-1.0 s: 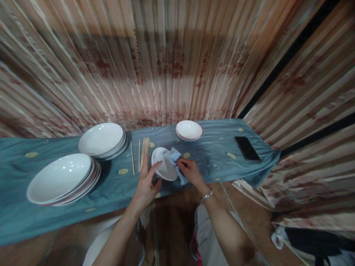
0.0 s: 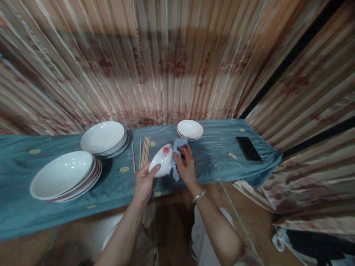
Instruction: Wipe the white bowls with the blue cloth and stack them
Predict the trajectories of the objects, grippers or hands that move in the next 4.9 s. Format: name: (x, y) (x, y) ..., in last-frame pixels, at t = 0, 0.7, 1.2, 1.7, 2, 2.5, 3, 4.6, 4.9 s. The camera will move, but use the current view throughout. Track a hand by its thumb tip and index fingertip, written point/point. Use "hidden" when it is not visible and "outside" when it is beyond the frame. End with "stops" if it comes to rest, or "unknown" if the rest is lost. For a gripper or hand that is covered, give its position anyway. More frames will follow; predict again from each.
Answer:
white bowl with red flower: (162, 160) (164, 157) (159, 162) (157, 162) (154, 162) (151, 162) (148, 163) (161, 163) (161, 162)
light blue cloth: (177, 152) (152, 152) (164, 144) (169, 170) (165, 173) (165, 151) (157, 158) (165, 143) (169, 148)
left hand: (162, 164)/(161, 161) (159, 167)/(158, 158) (161, 166)/(161, 161) (151, 161)/(155, 159) (142, 159)/(150, 155) (137, 161)/(144, 153) (138, 162)/(145, 154) (151, 159)/(155, 157) (149, 159)/(155, 157)
right hand: (177, 154)/(175, 149) (152, 174)/(147, 158) (170, 156)/(164, 145) (174, 152)/(167, 147) (170, 156)/(166, 151) (157, 173)/(165, 157) (148, 191)/(152, 167) (171, 157)/(166, 146) (177, 154)/(170, 147)

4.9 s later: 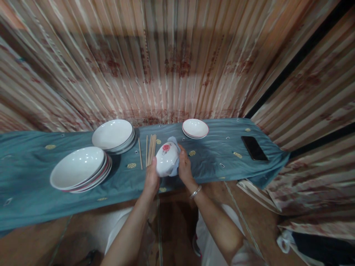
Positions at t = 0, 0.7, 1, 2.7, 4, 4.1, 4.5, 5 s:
light blue cloth: (175, 146) (165, 171) (165, 176) (169, 146) (174, 169) (173, 171) (169, 174) (174, 157)
left hand: (155, 155)/(161, 154) (147, 157)/(155, 151) (147, 158)/(156, 152) unknown
right hand: (183, 152)/(176, 145) (174, 163)/(175, 154) (168, 170)/(175, 157) (170, 163)/(166, 149) (181, 154)/(174, 151) (181, 155)/(175, 151) (175, 165)/(178, 153) (174, 166)/(174, 153)

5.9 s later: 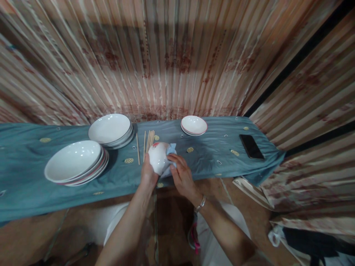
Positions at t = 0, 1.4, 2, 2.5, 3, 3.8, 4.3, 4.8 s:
white bowl with red flower: (159, 157) (166, 158) (166, 159) (163, 159) (159, 154) (165, 152) (167, 149) (169, 144)
light blue cloth: (171, 151) (171, 140) (178, 158) (175, 160) (164, 168) (173, 168) (176, 165) (177, 161)
left hand: (146, 153)/(156, 147) (163, 154)/(168, 153) (155, 151)/(162, 149) (149, 152)/(157, 146) (145, 153)/(152, 146) (152, 149)/(156, 141) (157, 144)/(162, 140) (167, 146)/(167, 143)
right hand: (172, 165)/(165, 158) (168, 157)/(165, 144) (180, 143)/(174, 143) (182, 148)/(175, 146) (165, 165)/(173, 149) (176, 165)/(178, 155) (179, 161)/(181, 160) (179, 154)/(182, 162)

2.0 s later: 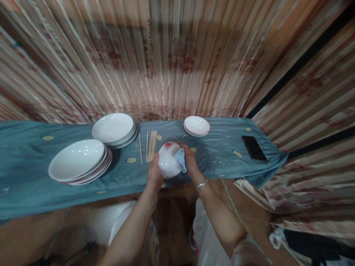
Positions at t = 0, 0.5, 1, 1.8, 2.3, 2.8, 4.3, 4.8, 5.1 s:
white bowl with red flower: (169, 160) (166, 159) (161, 154) (167, 152) (170, 149) (172, 145) (195, 122) stops
light blue cloth: (181, 159) (177, 161) (167, 168) (175, 169) (178, 166) (180, 161) (194, 137) stops
left hand: (157, 152)/(165, 150) (151, 152)/(159, 146) (147, 153)/(154, 146) (155, 149)/(159, 141) (161, 144)/(165, 140) (170, 146)/(170, 143) (185, 124)/(187, 125) (187, 124)/(187, 127) (188, 124)/(188, 125)
right hand: (183, 143)/(177, 144) (185, 148)/(178, 146) (168, 165)/(176, 149) (178, 166)/(180, 156) (181, 162)/(184, 160) (181, 154)/(184, 162) (200, 130)/(197, 133) stops

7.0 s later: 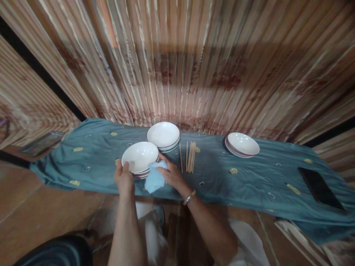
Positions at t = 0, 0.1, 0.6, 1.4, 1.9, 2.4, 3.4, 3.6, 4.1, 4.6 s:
light blue cloth: (155, 177) (154, 177) (152, 179) (220, 183) (212, 167) (209, 168) (210, 159) (214, 163) (210, 169) (207, 167)
white bowl: (140, 157) (140, 157) (136, 155) (203, 163) (209, 166) (209, 166) (210, 168) stops
left hand: (128, 160)/(126, 156) (127, 161)/(123, 156) (120, 161)/(114, 154) (197, 162)/(187, 151) (206, 166)/(201, 154) (202, 162)/(200, 153) (205, 165)/(202, 156) stops
right hand: (156, 168)/(155, 153) (155, 168)/(154, 153) (153, 168)/(152, 152) (225, 173)/(220, 170) (212, 179)/(214, 165) (207, 177)/(201, 173) (209, 168)/(209, 159) (211, 171)/(211, 164) (212, 180)/(206, 177) (207, 177)/(200, 164)

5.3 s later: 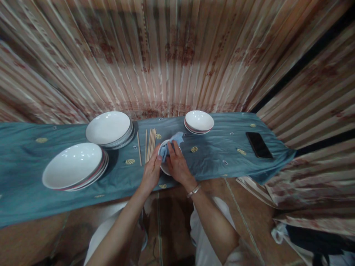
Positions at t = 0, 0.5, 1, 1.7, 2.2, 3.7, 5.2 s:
light blue cloth: (168, 146) (178, 149) (177, 152) (169, 161) (167, 152) (167, 158) (175, 159)
white bowl: (169, 157) (169, 157) (169, 157) (171, 158) (171, 157) (173, 157) (176, 157)
left hand: (160, 155)/(161, 145) (161, 156)/(163, 147) (160, 156)/(162, 147) (161, 157)/(162, 147) (161, 157)/(162, 147) (162, 156)/(164, 147) (169, 159)/(166, 148)
right hand: (169, 157)/(167, 142) (178, 160)/(174, 149) (178, 164)/(173, 162) (170, 168)/(163, 168) (166, 164)/(159, 155) (167, 156)/(162, 147) (179, 167)/(171, 169)

